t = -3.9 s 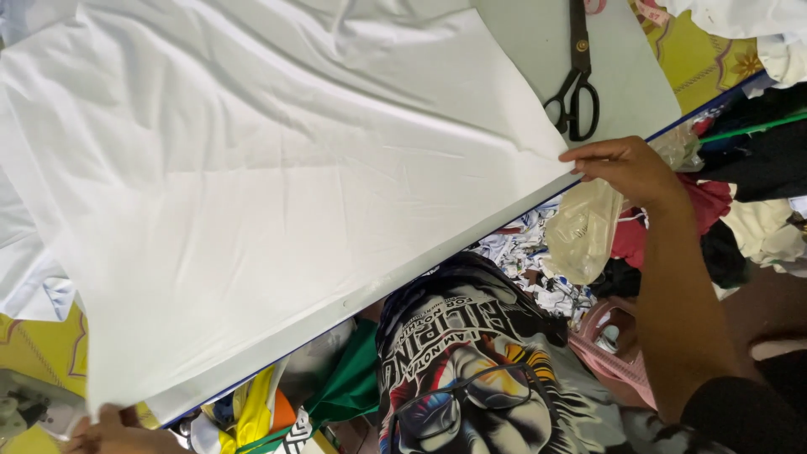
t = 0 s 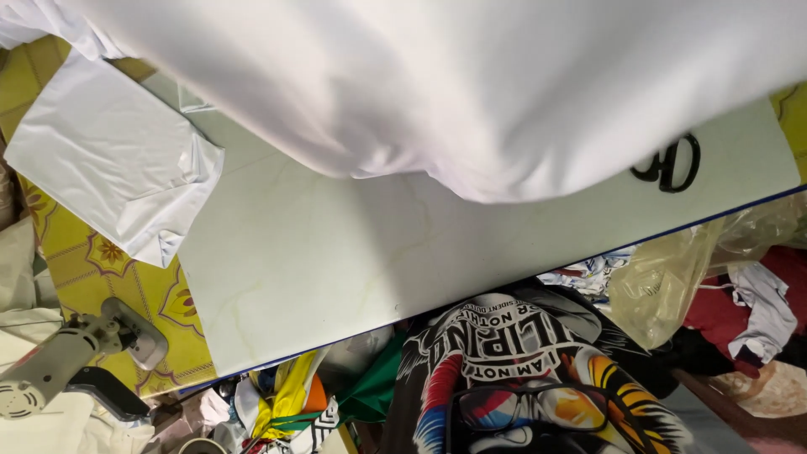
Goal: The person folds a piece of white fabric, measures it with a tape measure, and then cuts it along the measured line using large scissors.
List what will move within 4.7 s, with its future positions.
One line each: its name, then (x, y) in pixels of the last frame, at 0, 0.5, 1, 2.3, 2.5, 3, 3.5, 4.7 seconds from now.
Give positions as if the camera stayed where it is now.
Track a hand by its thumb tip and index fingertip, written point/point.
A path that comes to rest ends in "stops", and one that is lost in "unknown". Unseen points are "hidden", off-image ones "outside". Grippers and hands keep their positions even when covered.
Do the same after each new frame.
white fabric piece: hidden hidden (427, 161) (426, 143) (398, 168) (349, 190) (437, 142) (412, 165)

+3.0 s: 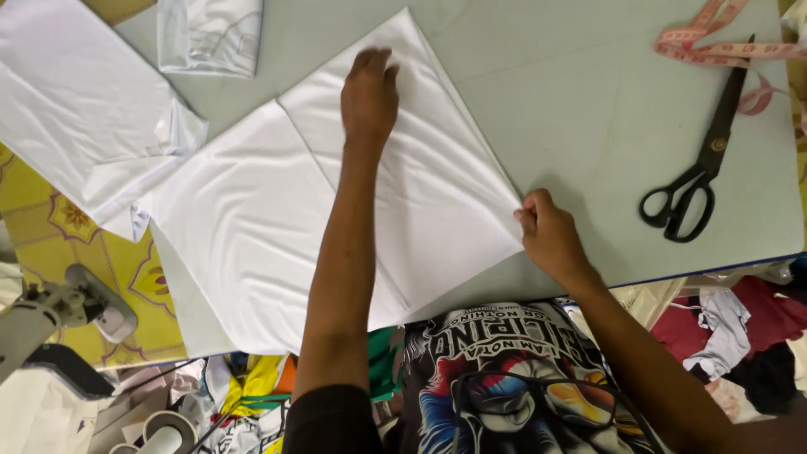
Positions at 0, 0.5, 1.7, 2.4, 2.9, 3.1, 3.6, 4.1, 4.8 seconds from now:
white fabric piece: (330, 195) (435, 148) (383, 189) (362, 201) (390, 195) (388, 191) (402, 182) (388, 176) (393, 172)
left hand: (387, 70)/(384, 52) outside (296, 299)/(291, 305) (274, 330)/(266, 311) (283, 333)/(273, 307) (229, 228)/(220, 216) (193, 139)/(189, 138) (309, 77)/(308, 70) (358, 170)/(327, 142)
right hand: (520, 213)/(526, 211) (611, 204)/(594, 181) (433, 245)/(444, 237) (384, 262)/(386, 249) (429, 291)/(424, 284) (422, 291)/(419, 284) (427, 289)/(423, 281) (422, 282)/(418, 271) (485, 219)/(490, 195)

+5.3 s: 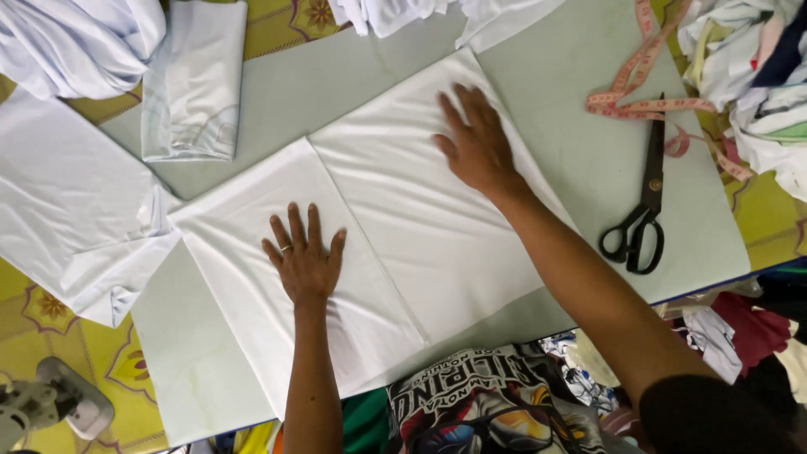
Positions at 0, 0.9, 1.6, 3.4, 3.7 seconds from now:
pink tape measure: (637, 103) (637, 103) (637, 103) (574, 93) (521, 45)
left hand: (344, 229)/(312, 206) (343, 302)/(312, 282) (289, 156)/(281, 143) (353, 186)/(338, 176) (342, 166)/(323, 156)
right hand: (441, 139)/(441, 103) (401, 315)/(415, 310) (395, 328)/(390, 314) (502, 31)/(492, 34) (386, 117)/(375, 117)

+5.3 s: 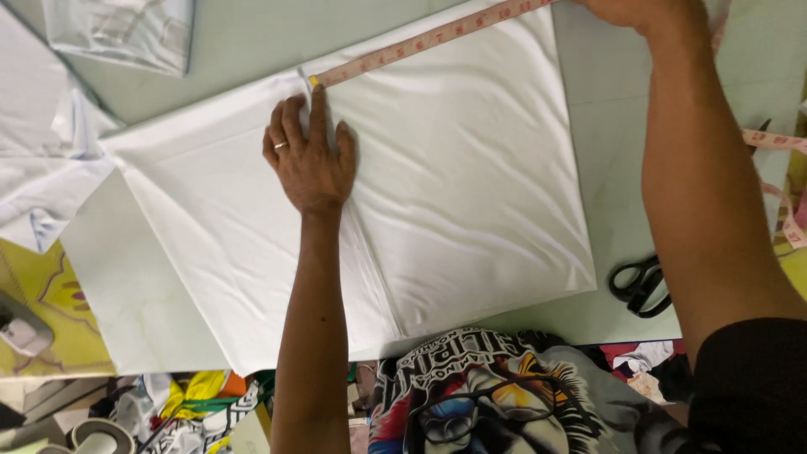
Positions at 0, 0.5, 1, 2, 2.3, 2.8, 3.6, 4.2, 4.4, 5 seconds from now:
white fabric piece: (366, 189) (366, 189) (366, 189) (369, 206) (368, 228) stops
pink tape measure: hidden (718, 230) (722, 244) (685, 232) (683, 250) (688, 242) (685, 263) (707, 259) (704, 225) (677, 210)
left hand: (342, 124)/(319, 88) (418, 180)/(409, 137) (473, 314)/(478, 296) (450, 329)/(445, 327) (401, 346)/(384, 322) (396, 353)/(390, 335) (515, 342)/(538, 313) (563, 329)/(576, 302) (507, 301)/(512, 284) (442, 317)/(444, 309)

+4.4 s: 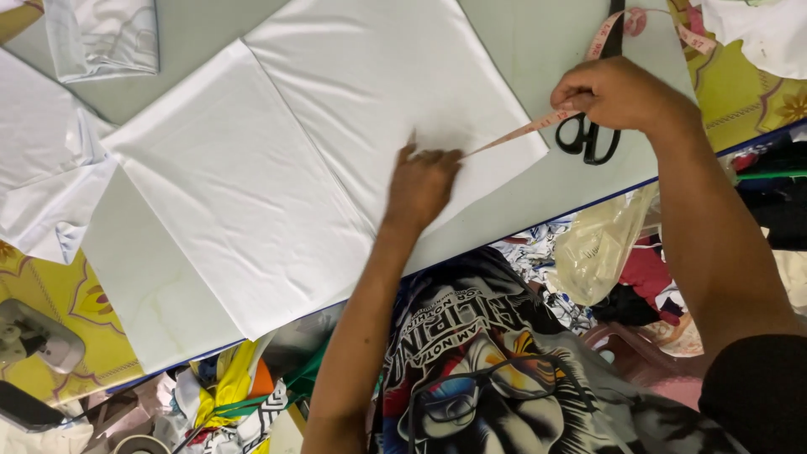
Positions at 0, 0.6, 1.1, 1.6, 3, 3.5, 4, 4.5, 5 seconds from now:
pink tape measure: (598, 44) (591, 65) (591, 63) (592, 66) (548, 128) (554, 128) (526, 136) stops
large black scissors: (612, 53) (612, 53) (612, 53) (612, 53) (612, 53) (612, 53) (613, 90) (603, 213) (439, 302)
left hand: (457, 169)/(459, 156) (410, 210)/(410, 202) (409, 210)/(409, 201) (398, 214)/(402, 207) (385, 246)/(377, 233) (387, 247)/(382, 236) (388, 247)/(381, 235) (379, 251)/(374, 242) (373, 256)/(371, 245)
right hand: (573, 104)/(555, 106) (550, 139)/(545, 140) (540, 134)/(534, 131) (558, 149)/(552, 141) (558, 122)/(549, 125) (569, 122)/(562, 122) (592, 147)/(603, 134) (585, 274)/(589, 257) (446, 361)/(458, 346)

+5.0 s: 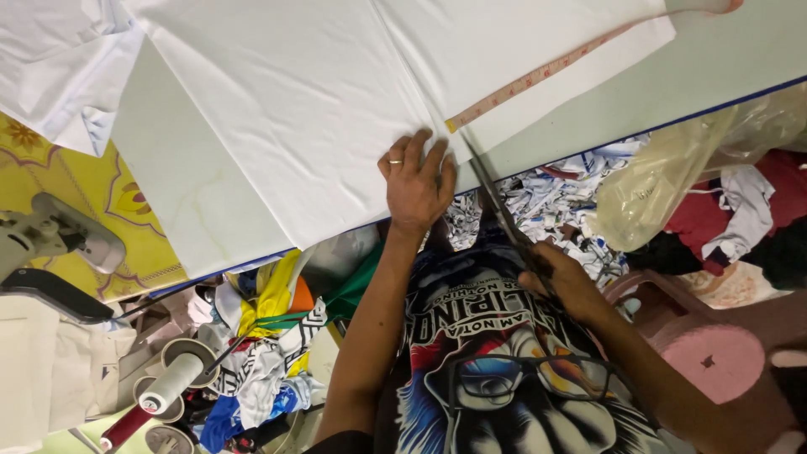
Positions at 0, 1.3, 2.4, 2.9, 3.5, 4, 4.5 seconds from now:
pink tape measure: (599, 42) (623, 30) outside outside outside outside hidden
large black scissors: (507, 221) (652, 168) outside outside outside (593, 200) (479, 206)
left hand: (446, 158)/(445, 144) (446, 133)/(445, 121) (403, 14)/(414, 6) outside outside (359, 44)/(331, 20) (368, 62)/(336, 30)
right hand: (515, 282)/(524, 268) (637, 216)/(653, 201) outside unknown

